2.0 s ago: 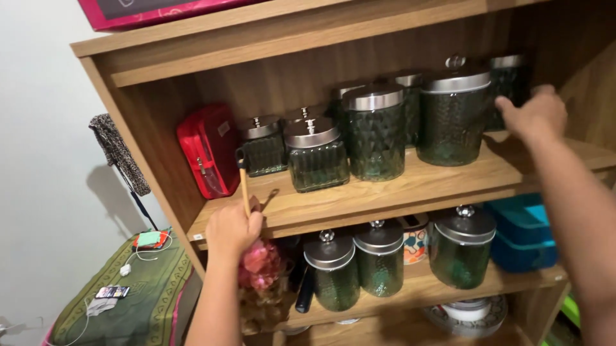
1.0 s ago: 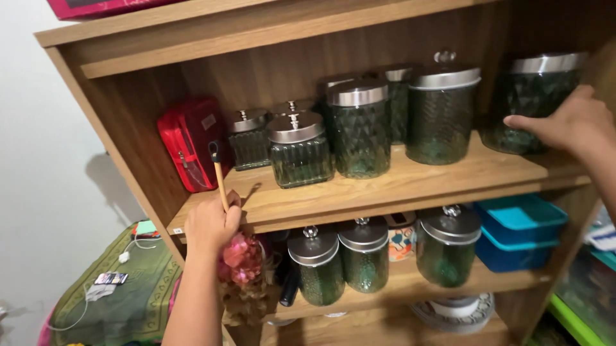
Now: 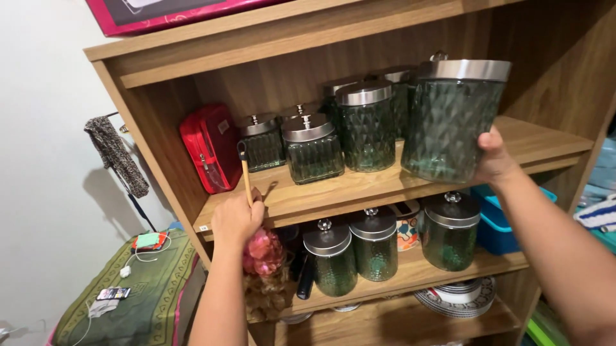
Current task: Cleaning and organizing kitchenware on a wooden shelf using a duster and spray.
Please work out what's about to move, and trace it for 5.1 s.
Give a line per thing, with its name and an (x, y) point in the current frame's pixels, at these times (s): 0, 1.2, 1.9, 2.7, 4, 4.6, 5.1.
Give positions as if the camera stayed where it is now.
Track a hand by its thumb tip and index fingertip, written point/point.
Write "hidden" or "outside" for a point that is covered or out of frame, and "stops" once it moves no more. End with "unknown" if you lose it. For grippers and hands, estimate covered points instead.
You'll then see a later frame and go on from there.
green diamond-pattern jar with flat silver lid: (454, 121) (438, 116) (433, 118) stops
green textured jar with knob lid: (430, 65) (487, 84) (491, 87) stops
green textured jar with knob lid: (449, 232) (449, 232) (449, 232) (449, 232) (474, 257) (568, 133) (494, 104)
right hand: (482, 137)/(450, 118) (436, 129)/(465, 100) (475, 92)/(468, 104) (475, 136)/(491, 112) (457, 275)/(499, 252) (536, 159)/(602, 130) (480, 111)/(539, 88)

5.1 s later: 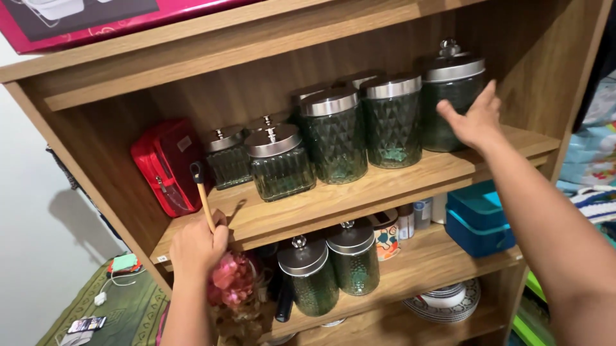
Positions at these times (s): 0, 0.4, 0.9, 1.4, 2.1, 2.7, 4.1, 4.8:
green textured jar with knob lid: (452, 102) (440, 95) (426, 82) (419, 82) (406, 71) stops
green textured jar with knob lid: (309, 277) (309, 277) (309, 277) (309, 277) (309, 277) (309, 277) (512, 177) (503, 100)
right hand: (440, 109)/(494, 84) (434, 123)/(454, 107) (424, 117)/(432, 111) (435, 122)/(435, 108) (400, 226)/(414, 210) (331, 293)/(361, 267) (471, 205)/(588, 172) (477, 120)/(558, 87)

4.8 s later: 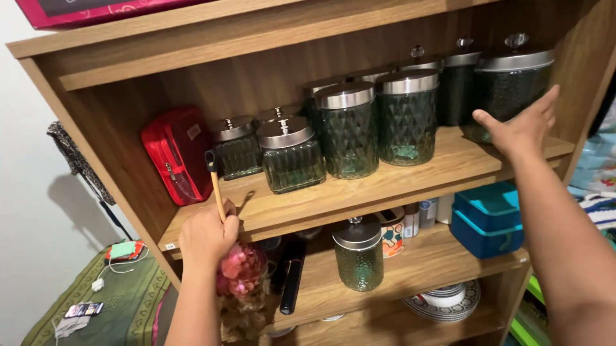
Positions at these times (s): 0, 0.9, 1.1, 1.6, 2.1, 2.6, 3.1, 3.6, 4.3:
green textured jar with knob lid: (508, 96) (501, 94) (463, 101) stops
green textured jar with knob lid: (359, 254) (359, 254) (359, 254) (354, 252) (420, 280) (503, 125) (467, 111) (451, 106) (443, 100)
right hand: (481, 115)/(562, 86) (493, 117)/(549, 85) (512, 146)/(545, 129) (337, 273)/(380, 240) (390, 312)/(416, 284) (470, 155)/(553, 119) (443, 133)/(510, 95) (428, 126)/(506, 85) (420, 121)/(496, 80)

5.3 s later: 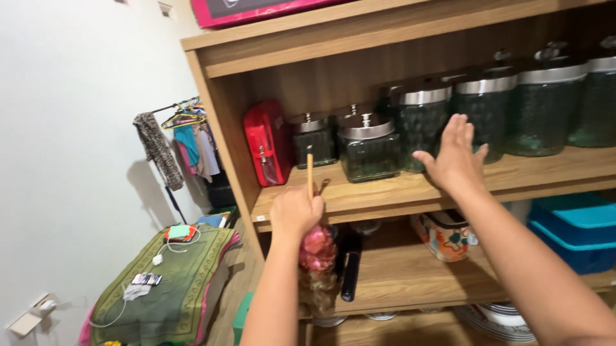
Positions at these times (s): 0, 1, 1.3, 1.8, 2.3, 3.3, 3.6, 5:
pink and brown feather duster: (317, 247) (294, 262) (284, 275) (286, 273) (286, 275) (403, 296) (446, 260) (420, 272)
black folded selfie stick: (349, 267) (349, 267) (349, 267) (349, 267) (349, 267) (349, 267) (349, 267) (349, 250)
left hand: (316, 196)/(310, 196) (288, 215)/(288, 201) (279, 229)/(279, 202) (280, 227)/(281, 202) (281, 229)/(281, 203) (475, 331)/(476, 322) (432, 284)/(416, 257) (351, 268)/(341, 267)
right hand: (412, 154)/(456, 114) (317, 175)/(308, 154) (312, 166)/(301, 161) (295, 170)/(278, 151) (320, 263)/(322, 234) outside (518, 315)/(504, 295) (479, 308)/(473, 305)

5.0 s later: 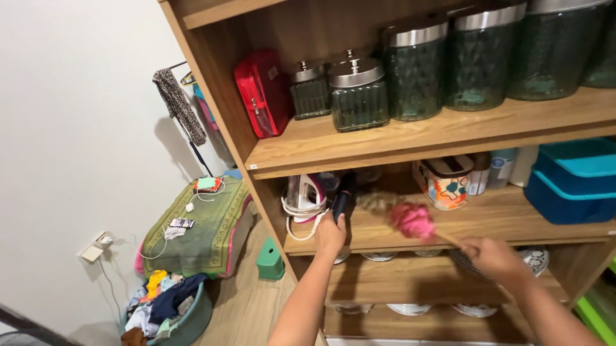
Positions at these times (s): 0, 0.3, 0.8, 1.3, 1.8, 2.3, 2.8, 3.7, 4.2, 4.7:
pink and brown feather duster: (411, 220) (421, 233) (466, 243) (536, 246) (603, 232) outside (594, 249) (454, 216) (400, 201) (429, 210)
black folded selfie stick: (342, 200) (339, 205) (350, 222) (350, 222) (350, 222) (350, 222) (350, 222) (350, 222) (356, 214) (321, 153)
small clear plastic tub: (367, 176) (367, 176) (367, 176) (392, 187) (425, 201) (527, 194) (524, 195) (518, 197) stops
colourful patterned tissue box: (444, 182) (444, 182) (444, 182) (444, 182) (444, 182) (444, 182) (471, 179) (459, 184) stops
left hand: (342, 216)/(333, 215) (342, 220)/(333, 218) (368, 208)/(355, 199) (413, 187)/(398, 173) (429, 213)/(419, 203) (532, 217)/(520, 196) (470, 197)/(442, 183) (399, 222)/(378, 215) (357, 234)/(342, 217) (316, 194)/(294, 165)
right hand: (464, 253)/(460, 250) (488, 254)/(481, 249) (538, 294)/(531, 284) (598, 315)/(596, 299) outside outside outside (519, 265)/(508, 245) (449, 222)/(441, 214) (483, 227)/(486, 221)

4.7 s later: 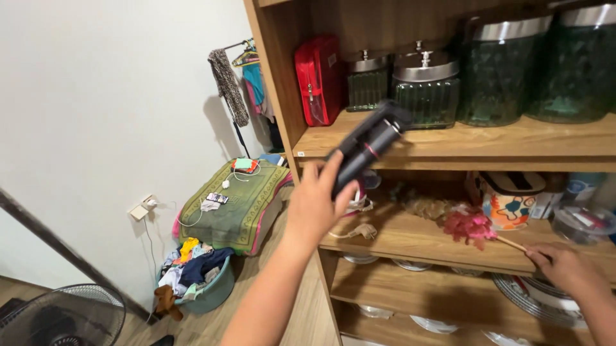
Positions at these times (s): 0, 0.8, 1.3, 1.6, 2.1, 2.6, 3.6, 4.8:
pink and brown feather duster: (468, 225) (474, 228) (461, 226) (463, 226) (465, 228) (466, 266) (512, 230) (450, 234)
black folded selfie stick: (366, 147) (423, 201) (514, 137) (514, 137) (496, 186) (403, 219) hidden (472, 205)
left hand: (357, 188)/(339, 155) (391, 223)/(389, 189) (485, 152)/(489, 121) (487, 150)/(485, 128) (461, 210)/(454, 181) (396, 239)/(385, 223) (437, 228)/(429, 212) (373, 218)/(364, 193)
right hand: (529, 253)/(532, 247) (525, 253)/(526, 247) (519, 255)/(519, 249) (520, 255)/(519, 249) (520, 255)/(519, 249) (550, 284)/(542, 279) (590, 293)/(587, 277) (506, 282)/(504, 275)

